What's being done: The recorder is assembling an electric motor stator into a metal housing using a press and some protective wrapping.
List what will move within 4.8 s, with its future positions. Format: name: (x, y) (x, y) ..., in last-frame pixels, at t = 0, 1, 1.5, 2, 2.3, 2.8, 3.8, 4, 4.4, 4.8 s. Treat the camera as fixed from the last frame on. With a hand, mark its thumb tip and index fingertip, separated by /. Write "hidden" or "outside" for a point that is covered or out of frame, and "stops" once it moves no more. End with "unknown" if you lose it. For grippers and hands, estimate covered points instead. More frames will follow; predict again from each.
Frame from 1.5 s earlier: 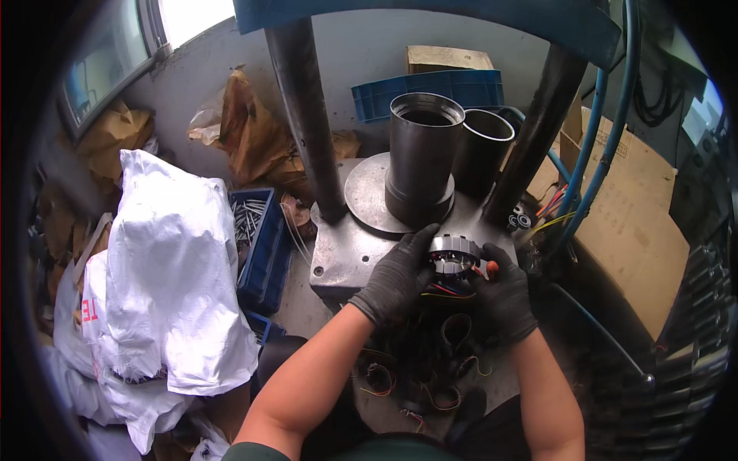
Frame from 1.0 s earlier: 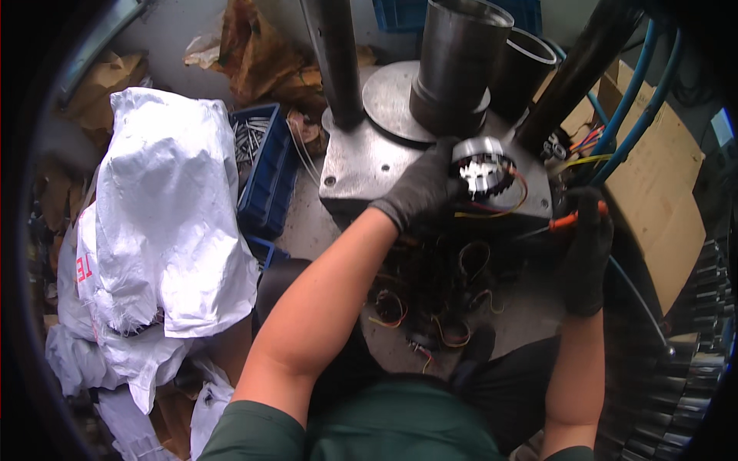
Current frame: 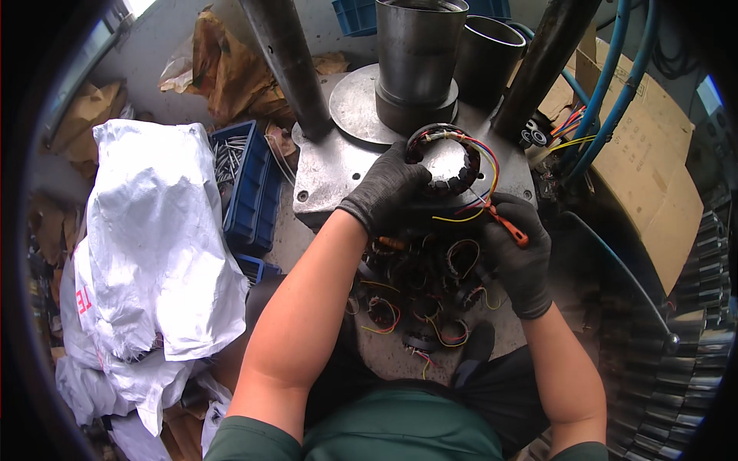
motor stator with colored wires: (443, 160) (438, 160) (443, 162) (441, 162) (439, 164) (439, 161) (438, 162) (442, 163) (412, 169) (359, 148)
orange-handled screwdriver: (497, 216) (493, 208) (496, 214) (470, 235) (474, 224) (458, 231) (447, 240) (449, 230) (486, 256) (474, 214)
left hand: (425, 177)/(421, 154) (425, 177)/(412, 159) (432, 184)/(416, 157) (428, 180)/(419, 161) (426, 182)/(419, 160) (425, 182)/(419, 161) (424, 181)/(417, 161) (421, 184)/(416, 160) (396, 192)/(397, 163) (360, 174)/(359, 147)
right hand: (487, 228)/(496, 210) (504, 222)/(500, 207) (497, 228)/(493, 219) (474, 257)/(473, 234) (474, 239)/(480, 221) (454, 233)/(456, 217) (442, 236)/(443, 222) (443, 229)/(443, 210) (492, 275)/(495, 257) (481, 218)/(474, 205)

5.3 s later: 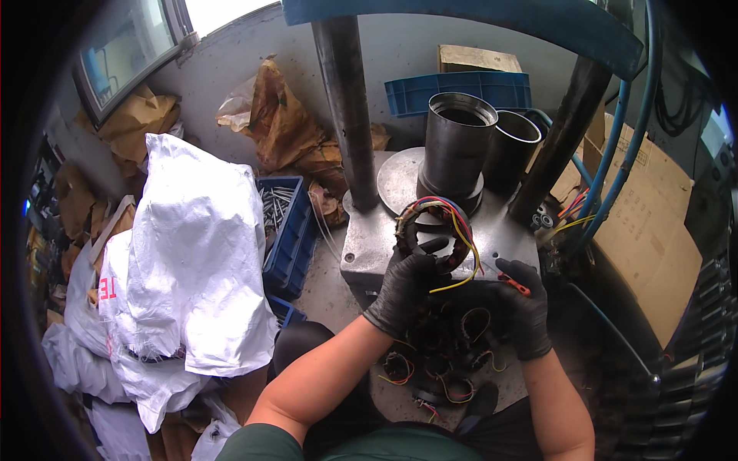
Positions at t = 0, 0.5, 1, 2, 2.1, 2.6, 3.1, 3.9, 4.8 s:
motor stator with colored wires: (434, 235) (485, 252) (463, 246) stops
orange-handled screwdriver: (507, 279) (528, 270) (548, 261) (490, 293) (490, 292) (488, 306) (490, 306) (490, 316) (497, 305)
left hand: (433, 261)/(425, 228) (462, 266)/(441, 235) (444, 246)/(442, 222) stops
right hand: (500, 289)/(508, 262) (503, 277)/(511, 252) (534, 268)/(544, 244) (488, 298)/(490, 286) (488, 297)/(490, 283) (486, 305)/(488, 297) (486, 305)/(488, 296) (483, 314)/(483, 303) (489, 304)/(488, 292)

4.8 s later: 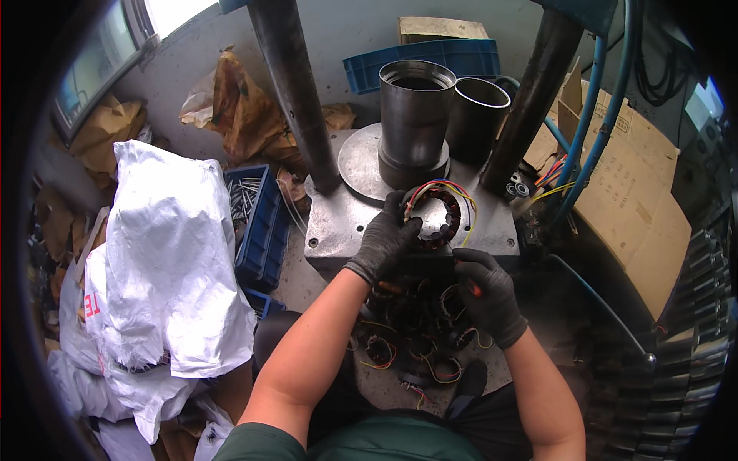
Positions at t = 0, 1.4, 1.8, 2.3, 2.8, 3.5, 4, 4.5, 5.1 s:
motor stator with colored wires: (430, 216) (437, 222) (436, 222) (435, 220) (437, 223) (425, 225) (387, 205) (395, 205) (388, 196)
orange-handled screwdriver: (470, 282) (459, 282) (467, 275) (465, 283) (464, 286) (493, 274) (470, 249) (464, 241) (439, 257)
left hand: (417, 222)/(405, 195) (423, 225)/(410, 197) (423, 227)/(410, 199) (421, 226)/(409, 199) (424, 229)/(411, 199) (406, 225)/(400, 208) (368, 211)/(365, 206) (376, 208)/(372, 205) (370, 204)/(370, 203)
right hand: (463, 281)/(460, 269) (455, 281)/(450, 266) (461, 277)/(462, 265) (460, 286)/(457, 270) (457, 287)/(456, 270) (492, 288)/(495, 272) (483, 267)/(477, 253) (478, 256)/(474, 243) (451, 271)/(448, 262)

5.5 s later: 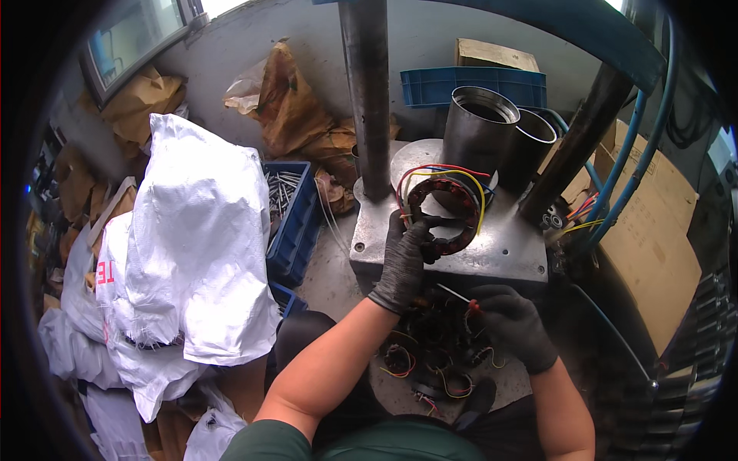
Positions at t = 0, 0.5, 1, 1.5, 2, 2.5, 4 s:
motor stator with colored wires: (444, 213) (466, 230) (465, 230) (464, 228) (467, 230) (468, 233) (469, 238)
orange-handled screwdriver: (472, 303) (507, 297) (490, 284) (474, 287) (486, 270) (484, 280) (491, 283)
left hand: (426, 219)/(423, 214) (452, 235)/(437, 217) (448, 232)/(437, 216) (448, 233)/(436, 217) (450, 236)/(438, 219) stops
right hand: (484, 324)/(479, 307) (521, 325)/(519, 296) (487, 294)/(491, 279) (473, 291)/(475, 278) (492, 283)/(488, 264) (487, 294)/(487, 275) (504, 293)/(493, 275)

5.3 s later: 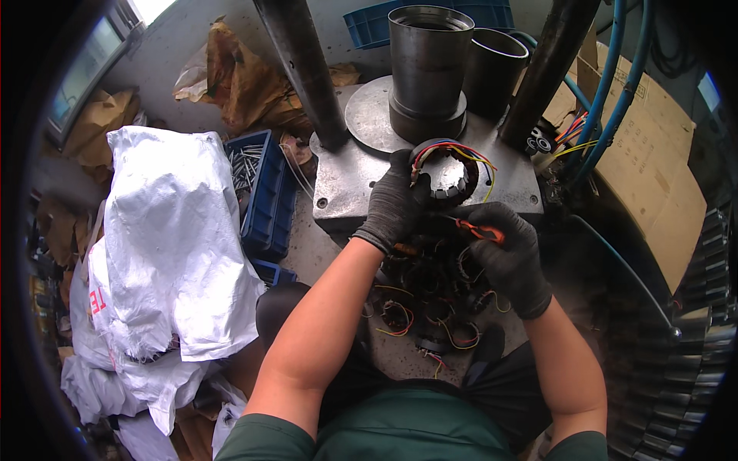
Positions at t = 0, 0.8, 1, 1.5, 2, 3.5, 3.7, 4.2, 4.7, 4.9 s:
orange-handled screwdriver: (467, 226) (473, 225) (488, 225) (463, 226) (473, 215) (467, 214) (466, 218) (473, 230) (484, 213) (477, 218)
right hand: (476, 245)/(469, 219) (490, 241)/(482, 225) (503, 241)/(501, 226) (473, 237)/(463, 221) (487, 229)/(476, 209) (484, 230)/(471, 208) (486, 233)/(472, 211) (493, 241)/(480, 216) (487, 225)/(488, 208) (481, 228)/(482, 213)

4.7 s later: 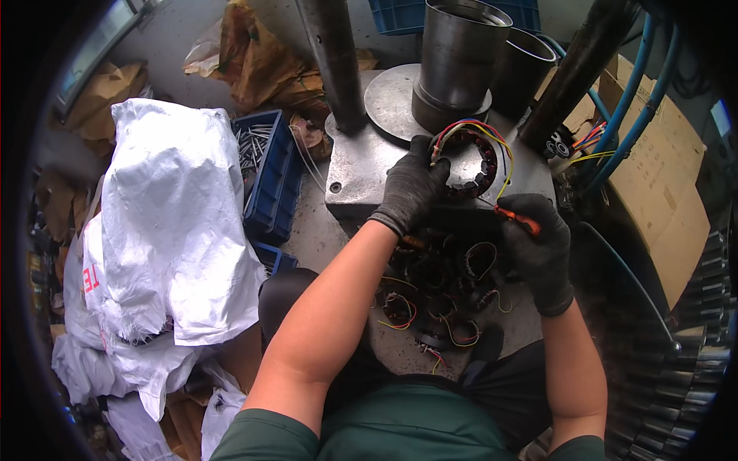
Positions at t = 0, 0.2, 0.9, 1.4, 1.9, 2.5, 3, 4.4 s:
orange-handled screwdriver: (505, 212) (498, 217) (495, 206) (502, 213) (498, 209) (517, 211) (522, 204) (515, 223)
right hand: (506, 224)/(511, 208) (500, 227)/(504, 212) (499, 211)/(498, 201) (507, 218)/(507, 206) (503, 212)/(502, 203) (524, 214)/(521, 207) (539, 201)/(531, 193) (531, 241)/(524, 217)

